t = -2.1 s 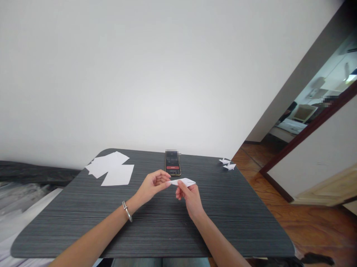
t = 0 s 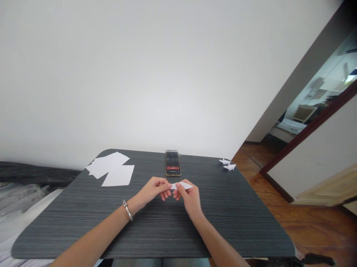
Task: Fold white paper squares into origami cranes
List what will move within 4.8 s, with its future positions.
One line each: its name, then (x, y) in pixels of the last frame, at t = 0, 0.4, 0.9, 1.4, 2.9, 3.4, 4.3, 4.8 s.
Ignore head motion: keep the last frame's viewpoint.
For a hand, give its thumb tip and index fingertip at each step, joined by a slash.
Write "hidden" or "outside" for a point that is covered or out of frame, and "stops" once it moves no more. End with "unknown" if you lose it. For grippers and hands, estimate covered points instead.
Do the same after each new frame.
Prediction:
partly folded white paper crane: (181, 186) (180, 186) (180, 184) (180, 184) (171, 185) stops
left hand: (172, 185)/(171, 193) (172, 185)/(170, 190) (169, 182)/(167, 188) (170, 182)/(170, 183) (171, 184)/(168, 181) (171, 185)/(168, 182) (172, 187)/(171, 188) (168, 184)/(171, 188)

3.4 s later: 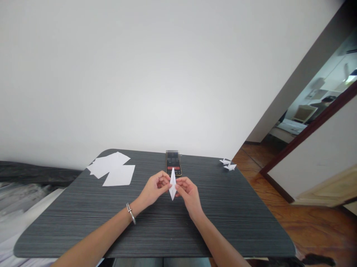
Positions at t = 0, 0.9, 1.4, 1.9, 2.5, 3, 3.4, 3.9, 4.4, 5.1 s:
left hand: (173, 185)/(170, 182) (174, 187)/(173, 188) (170, 184)/(173, 187) (172, 186)/(172, 187) (173, 185)/(173, 187) (171, 186)/(175, 185) (171, 187)/(175, 186) (173, 187)/(173, 190) (175, 186)/(176, 188) (174, 186)/(172, 187)
right hand: (175, 185)/(176, 182) (176, 186)/(176, 187) (177, 184)/(174, 187) (176, 185)/(174, 188) (174, 187)/(172, 191) (175, 186)/(176, 193) stops

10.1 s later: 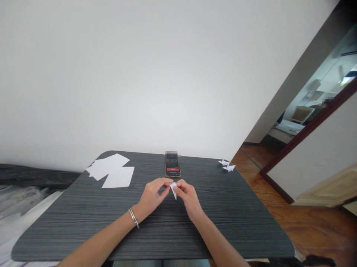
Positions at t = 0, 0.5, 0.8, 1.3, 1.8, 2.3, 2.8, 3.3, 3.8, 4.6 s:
left hand: (169, 188)/(172, 184) (172, 187)/(172, 183) (173, 186)/(173, 186) (172, 187)/(171, 184) (176, 191)/(172, 192) (176, 192)/(172, 194) (174, 187)/(171, 192) (172, 186)/(171, 188) (171, 186)/(171, 185) (172, 189)/(173, 180)
right hand: (174, 187)/(173, 191) (174, 186)/(175, 186) (175, 185)/(174, 189) (173, 186)/(172, 189) (177, 184)/(177, 189) (176, 185)/(177, 191) (174, 187)/(175, 191) (176, 183)/(176, 187) (173, 186)/(172, 189) (177, 184)/(179, 184)

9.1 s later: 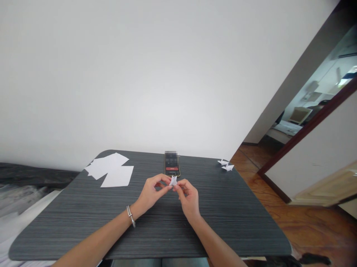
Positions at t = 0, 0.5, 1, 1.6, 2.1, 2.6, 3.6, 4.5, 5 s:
left hand: (172, 186)/(171, 186) (170, 186)/(169, 182) (170, 186)/(172, 182) (169, 187)/(173, 185) (170, 187)/(171, 182) (172, 187)/(171, 186) (172, 185)/(169, 187) (170, 182)/(169, 178) (170, 185)/(169, 186)

